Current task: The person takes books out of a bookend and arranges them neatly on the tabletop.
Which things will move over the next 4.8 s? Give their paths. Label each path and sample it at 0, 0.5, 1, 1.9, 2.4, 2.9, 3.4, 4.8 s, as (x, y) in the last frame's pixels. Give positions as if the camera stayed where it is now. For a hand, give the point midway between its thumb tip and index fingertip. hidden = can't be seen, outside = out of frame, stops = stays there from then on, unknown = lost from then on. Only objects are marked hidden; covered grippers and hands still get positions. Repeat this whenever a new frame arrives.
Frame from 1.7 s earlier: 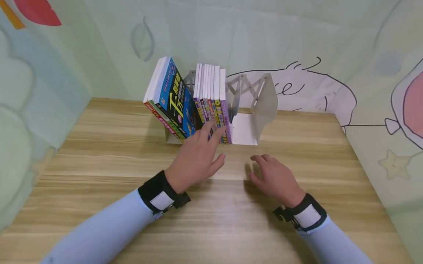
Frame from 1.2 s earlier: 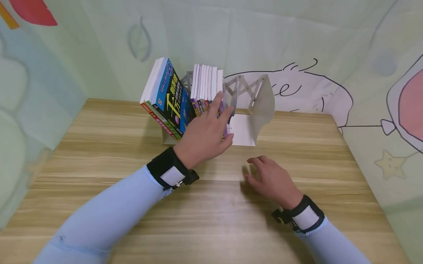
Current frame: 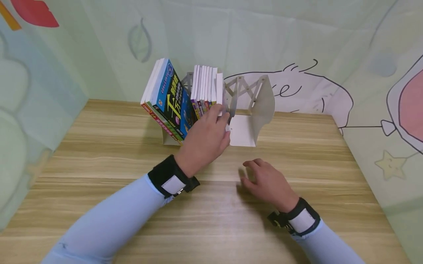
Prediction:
purple and white paperback book: (221, 105) (223, 108) (223, 109) (218, 131) (212, 140) (216, 156) (221, 169) (267, 154)
left hand: (220, 124) (216, 122) (219, 125) (205, 121) (195, 129) (192, 144) (195, 154) (199, 162)
right hand: (235, 170) (239, 171) (239, 171) (239, 173) (241, 171) (233, 166) (231, 168) (276, 156)

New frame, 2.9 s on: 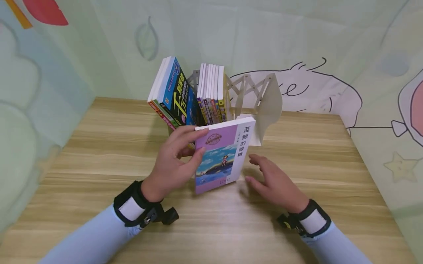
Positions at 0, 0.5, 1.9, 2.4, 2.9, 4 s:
purple and white paperback book: (223, 155) (227, 168) (273, 154) (308, 144) (315, 144) (303, 149)
left hand: (198, 143) (201, 152) (205, 160) (203, 162) (199, 162) (200, 167)
right hand: (238, 165) (236, 167) (282, 155) (315, 147) (324, 144) (312, 146)

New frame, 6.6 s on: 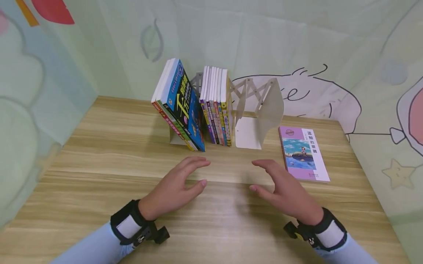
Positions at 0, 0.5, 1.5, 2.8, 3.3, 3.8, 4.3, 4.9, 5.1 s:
yellow Diary of a Wimpy Kid book: (226, 109) (226, 109) (226, 109) (227, 104) (229, 108) (229, 110) (228, 111) (228, 114) (226, 120)
left hand: (201, 171) (204, 170) (218, 134) (227, 124) (221, 122) (216, 112) (219, 124) (214, 131) (213, 130)
right hand: (243, 173) (244, 175) (249, 178) (252, 181) stops

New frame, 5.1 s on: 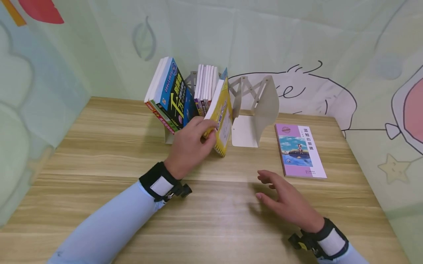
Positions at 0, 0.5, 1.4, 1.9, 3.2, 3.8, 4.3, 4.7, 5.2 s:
yellow Diary of a Wimpy Kid book: (221, 119) (220, 135) (236, 178) (235, 180) (302, 154) (305, 152) (304, 153) (303, 153) (302, 150)
left hand: (208, 129) (201, 132) (212, 159) (211, 159) (210, 169) (206, 167) (206, 168) (206, 170) (206, 172)
right hand: (248, 181) (249, 180) (253, 178) (249, 182) (309, 158) (316, 156) (316, 154) (308, 156) (309, 155)

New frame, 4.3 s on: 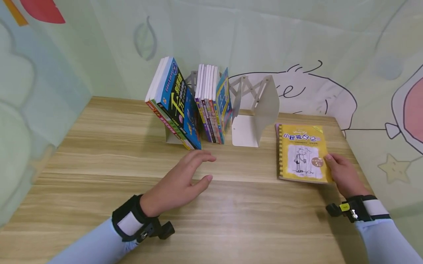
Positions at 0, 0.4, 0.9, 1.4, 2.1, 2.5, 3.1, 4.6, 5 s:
left hand: (207, 167) (207, 170) (206, 171) (206, 172) (207, 170) (208, 171) (211, 159) (214, 119) (208, 117)
right hand: (317, 153) (308, 156) (309, 155) (309, 157) (261, 172) (238, 181) (238, 185) (240, 187) (241, 188)

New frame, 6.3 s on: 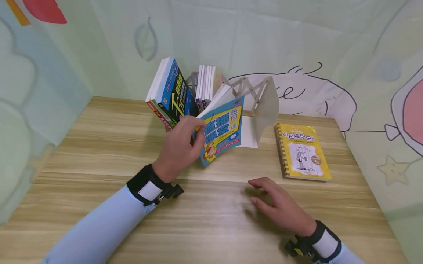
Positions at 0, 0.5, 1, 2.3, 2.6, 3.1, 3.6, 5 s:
blue book with yellow cartoon cover: (220, 130) (234, 159) (241, 185) (250, 180) (280, 161) (306, 149) (303, 155) (301, 150)
left hand: (197, 130) (205, 155) (210, 183) (210, 183) (209, 185) (208, 188) (207, 189) (207, 191)
right hand: (241, 189) (243, 186) (247, 182) (265, 177) (292, 163) (318, 154) (318, 154) (307, 158)

